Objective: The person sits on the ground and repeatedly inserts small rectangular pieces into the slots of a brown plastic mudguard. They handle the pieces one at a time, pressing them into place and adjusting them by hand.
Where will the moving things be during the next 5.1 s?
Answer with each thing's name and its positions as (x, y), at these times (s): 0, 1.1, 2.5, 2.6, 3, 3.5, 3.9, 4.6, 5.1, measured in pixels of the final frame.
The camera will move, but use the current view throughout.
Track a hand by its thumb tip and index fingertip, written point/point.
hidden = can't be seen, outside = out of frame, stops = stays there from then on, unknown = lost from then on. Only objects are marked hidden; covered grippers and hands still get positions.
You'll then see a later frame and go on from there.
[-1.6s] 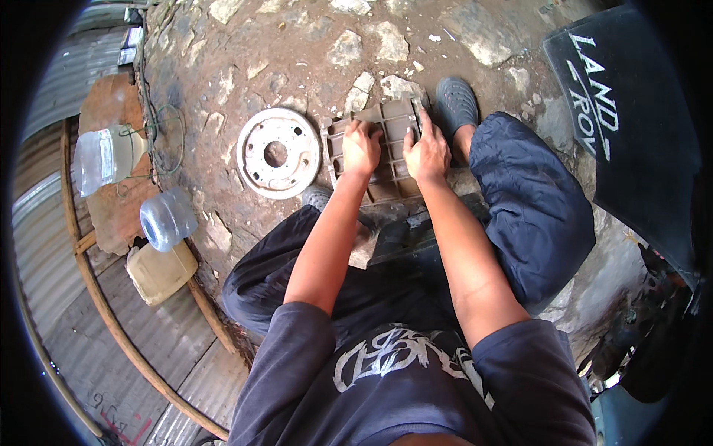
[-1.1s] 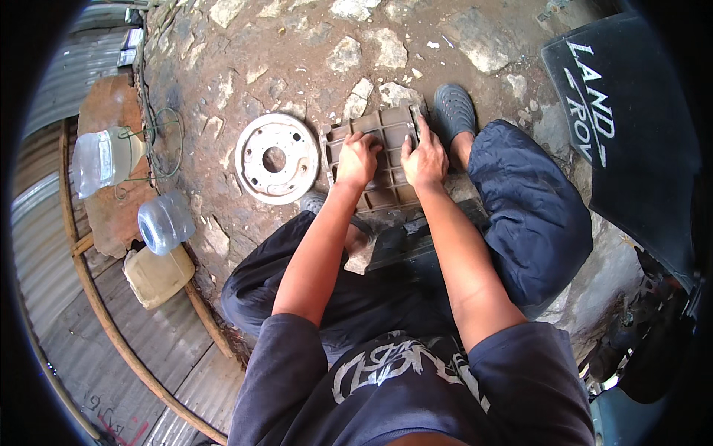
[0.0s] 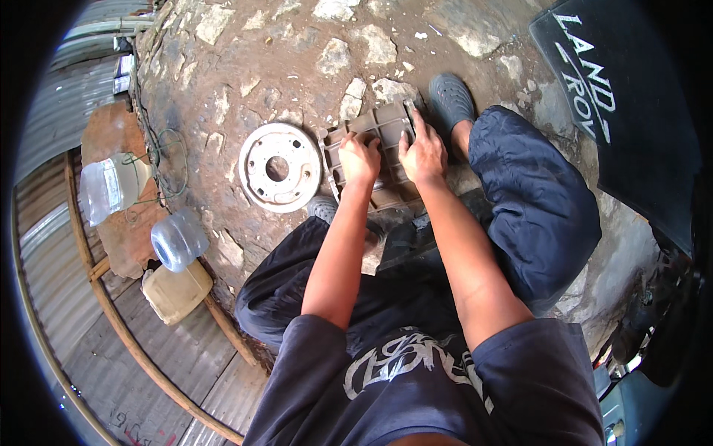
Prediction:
small brown piece of sandpaper: (368, 137) (361, 131) (359, 143) (359, 134) (363, 131) hidden hidden (350, 138) (351, 137)
left hand: (376, 141)/(373, 141) (369, 133)/(365, 135) (368, 146)/(364, 143) (366, 137)/(361, 135) (370, 134)/(365, 132) (372, 132)/(366, 135) (367, 136)/(360, 137) (358, 139)/(354, 141) (364, 136)/(358, 137)

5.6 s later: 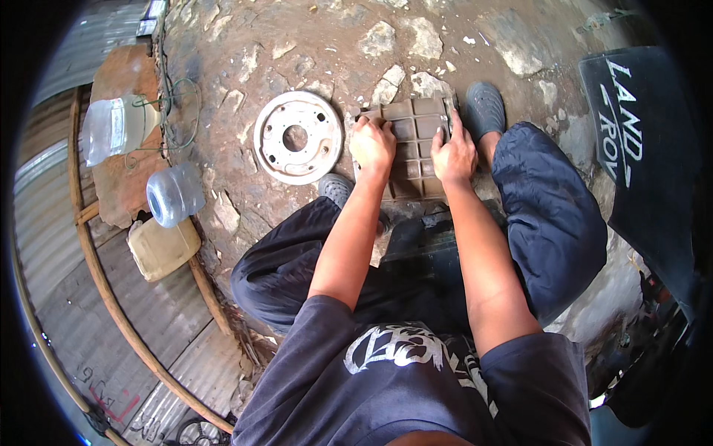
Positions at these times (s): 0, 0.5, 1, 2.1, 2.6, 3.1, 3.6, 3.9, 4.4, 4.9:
small brown piece of sandpaper: (382, 122) (383, 121) (384, 120) (389, 128) (395, 127) (394, 128) (403, 123) (397, 129) (399, 125) (399, 121)
left hand: (389, 125)/(383, 124) (389, 124)/(382, 125) (390, 124)/(384, 124) (394, 133)/(391, 129) (403, 133)/(398, 127) (404, 134)/(399, 130) (407, 129)/(403, 126) (407, 133)/(402, 130) (408, 131)/(402, 128) (406, 126)/(401, 124)

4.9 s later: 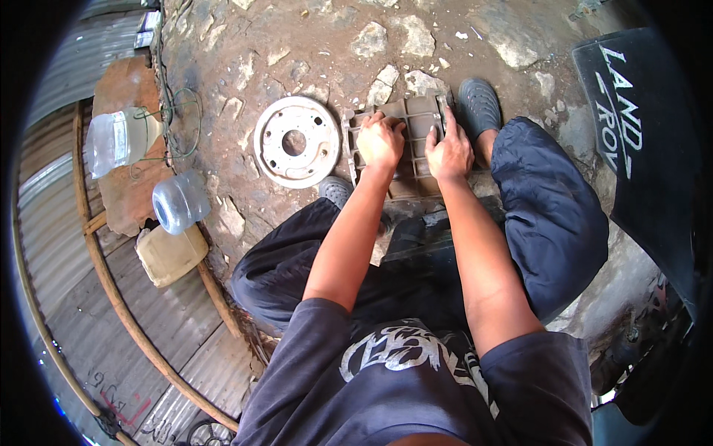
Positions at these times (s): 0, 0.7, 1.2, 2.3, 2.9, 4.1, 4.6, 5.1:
small brown piece of sandpaper: (393, 122) (387, 131) (384, 130) (379, 125) (267, 121) (251, 71) (246, 81) (250, 70)
left hand: (400, 126)/(395, 124) (394, 138)/(390, 135) (393, 135)/(385, 133) (388, 123)/(379, 122) (293, 112)/(296, 111) (234, 61)/(235, 53) (220, 74)/(219, 61) (222, 69)/(216, 63)
right hand: (432, 129)/(448, 107) (431, 129)/(447, 107) (430, 129)/(447, 107) (430, 128)/(445, 105) (435, 113)/(448, 91) (252, 60)/(257, 41) (247, 73)/(223, 42) (263, 59)/(243, 35)

